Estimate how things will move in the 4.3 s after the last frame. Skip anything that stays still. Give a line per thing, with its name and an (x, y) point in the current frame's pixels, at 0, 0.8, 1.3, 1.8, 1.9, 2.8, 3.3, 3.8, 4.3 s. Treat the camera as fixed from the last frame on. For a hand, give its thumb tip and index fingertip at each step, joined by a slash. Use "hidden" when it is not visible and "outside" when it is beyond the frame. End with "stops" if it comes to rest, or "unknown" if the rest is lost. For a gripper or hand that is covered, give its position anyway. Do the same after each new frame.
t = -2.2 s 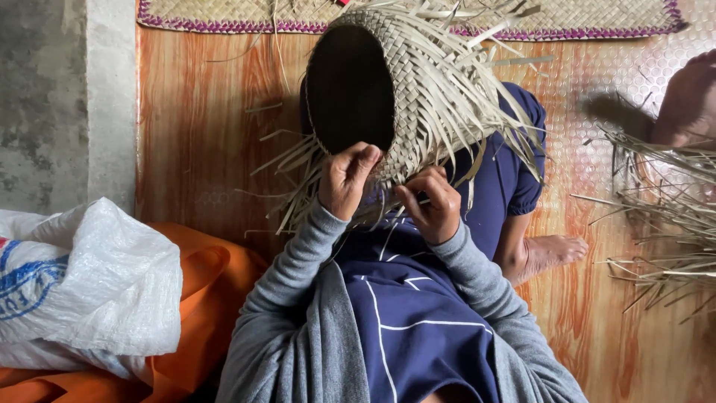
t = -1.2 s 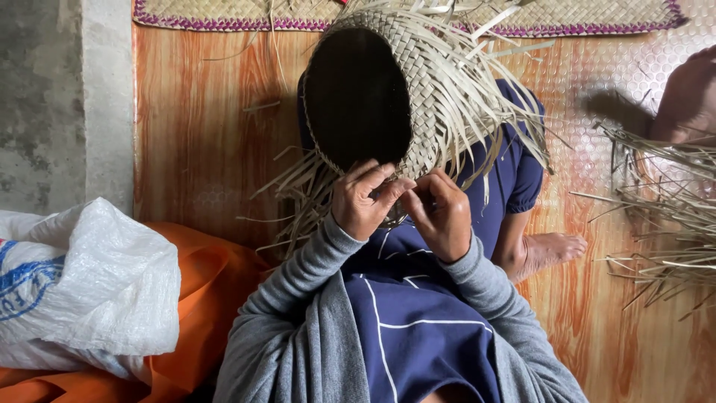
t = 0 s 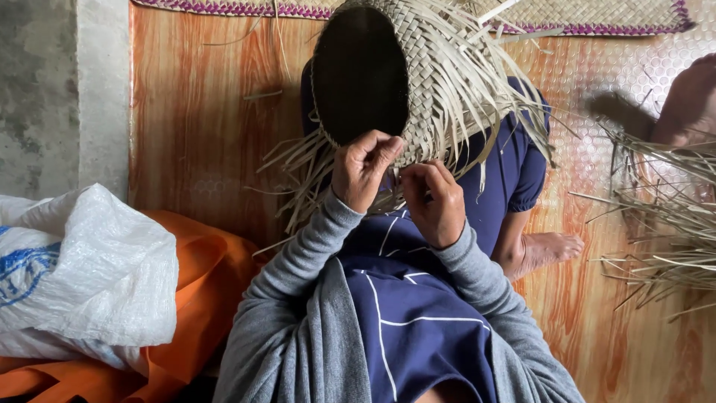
left hand: (401, 142)/(403, 151) (419, 162)/(402, 141) (406, 160)/(391, 144) (402, 138)/(391, 159) (402, 136)/(390, 162) (401, 165)/(396, 162) (406, 160)/(395, 151) (399, 147)/(394, 153) (397, 136)/(402, 144)
right hand: (402, 175)/(403, 175) (394, 180)/(405, 191) (392, 188)/(404, 198) (395, 190)/(406, 199) (396, 189)/(409, 197) (396, 180)/(413, 176) (393, 185)/(406, 196) (397, 191)/(409, 200) (415, 169)/(410, 169)

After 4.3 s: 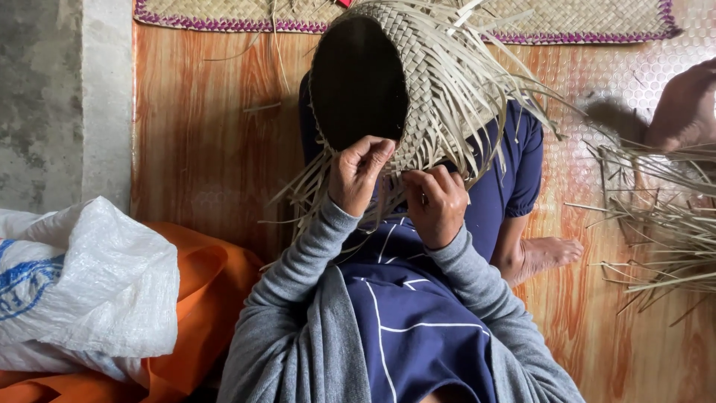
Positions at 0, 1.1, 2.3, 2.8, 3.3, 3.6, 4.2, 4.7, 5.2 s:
left hand: (392, 144)/(397, 151) (401, 172)/(388, 158) (406, 169)/(400, 139) (410, 172)/(403, 152) (404, 164)/(397, 163) (406, 163)/(399, 164) (401, 142)/(391, 164) (396, 164)/(381, 174) (406, 161)/(396, 146)
right hand: (410, 176)/(406, 176) (394, 195)/(406, 205) (404, 181)/(401, 181) (395, 181)/(401, 189) (399, 192)/(408, 202) (399, 194)/(409, 204) (395, 191)/(404, 200) (406, 178)/(416, 182) (399, 186)/(406, 187)

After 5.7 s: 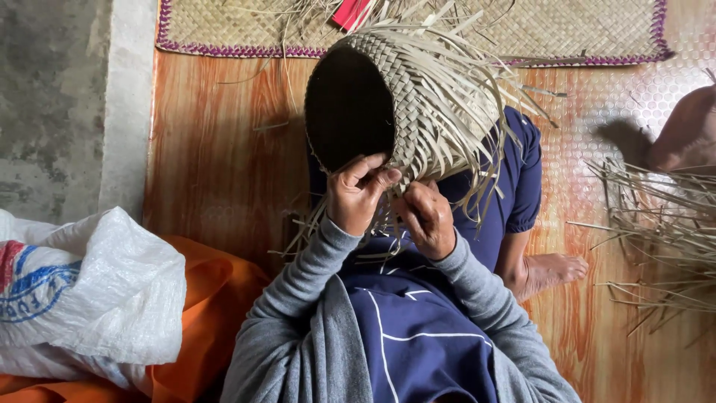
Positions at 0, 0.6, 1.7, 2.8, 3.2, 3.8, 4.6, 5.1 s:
left hand: (401, 172)/(391, 164) (390, 153)/(387, 169) (400, 172)/(391, 177) (383, 162)/(388, 149) (408, 178)/(398, 153) (401, 165)/(395, 163) (402, 183)/(401, 155) (396, 166)/(381, 144)
right hand: (396, 201)/(402, 210) (395, 199)/(402, 202) (390, 199)/(401, 209) (405, 180)/(407, 182) (399, 190)/(405, 195) (390, 197)/(400, 204) (396, 198)/(397, 193) (384, 187)/(391, 197)

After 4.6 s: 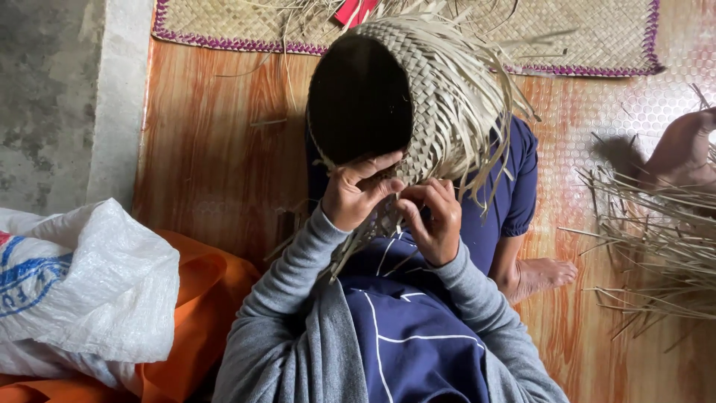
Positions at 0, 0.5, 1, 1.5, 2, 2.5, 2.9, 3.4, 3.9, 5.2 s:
partly woven straw basket: (405, 103) (402, 113) (402, 115) (400, 110) (398, 116) (400, 118) (400, 120) (404, 112) (401, 109) (402, 115)
left hand: (404, 185)/(404, 157) (398, 167)/(384, 145) (391, 163)/(380, 149) (374, 140)/(379, 157) (401, 186)/(389, 160) (403, 175)/(391, 159) (399, 171)/(393, 174) (378, 146)/(384, 156) (402, 174)/(391, 159) (407, 178)/(395, 173)
right hand: (398, 199)/(399, 195) (386, 188)/(392, 198) (388, 199)/(398, 207) (398, 190)/(403, 196) (391, 198)/(396, 194) (387, 196)/(397, 205) (389, 204)/(398, 211) (393, 188)/(400, 194) (408, 185)/(405, 184) (403, 191)/(407, 201)

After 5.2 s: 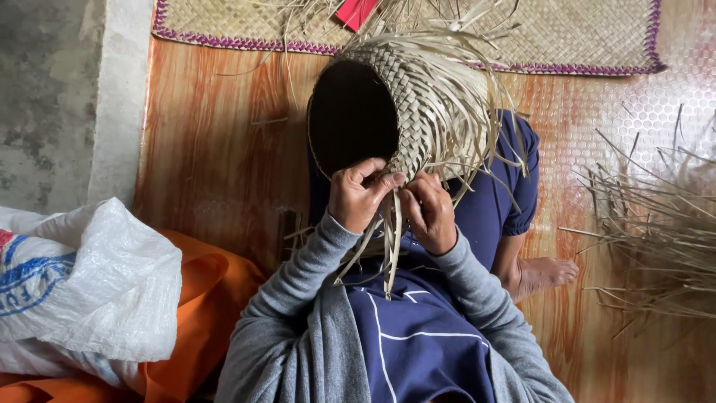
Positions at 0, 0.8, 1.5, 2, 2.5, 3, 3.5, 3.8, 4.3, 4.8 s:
left hand: (406, 177)/(393, 172) (397, 157)/(390, 168) (395, 168)/(396, 155) (401, 165)/(395, 145) (411, 180)/(399, 158) (406, 181)/(401, 171) (408, 176)/(399, 173) (405, 170)/(397, 169) (396, 147)/(390, 168) (402, 176)/(396, 145)
right hand: (402, 191)/(406, 200) (397, 193)/(406, 200) (387, 193)/(404, 192) (387, 197)/(410, 191) (400, 195)/(407, 193) (405, 199)/(409, 200) (399, 203)/(407, 210) (398, 204)/(408, 213) (396, 203)/(402, 210) (403, 193)/(401, 189)

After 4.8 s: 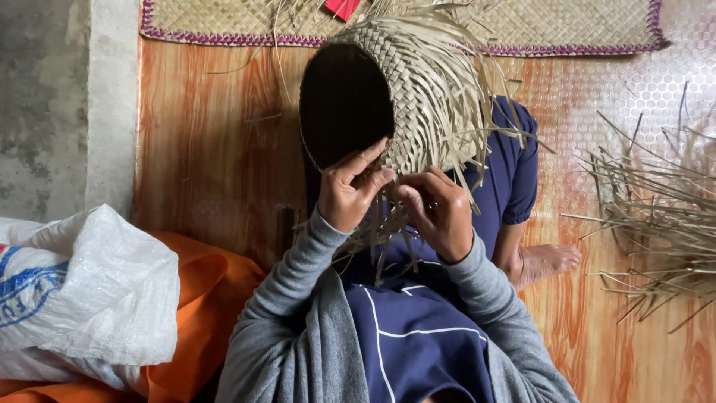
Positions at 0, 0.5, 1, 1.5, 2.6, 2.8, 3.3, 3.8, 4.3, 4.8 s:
left hand: (398, 171)/(390, 139) (397, 163)/(387, 147) (395, 150)/(390, 155) (375, 149)/(378, 152) (396, 159)/(387, 145) (393, 158)/(389, 152) (376, 136)/(379, 155) (398, 168)/(387, 145) (402, 168)/(390, 150) (398, 164)/(385, 141)
right hand: (399, 188)/(397, 184) (391, 188)/(400, 192) (388, 192)/(397, 198) (394, 181)/(404, 191) (391, 194)/(398, 197) (391, 198)/(400, 202) (401, 187)/(407, 195) (409, 184)/(398, 187) (390, 191)/(400, 196) (390, 194)/(400, 201)

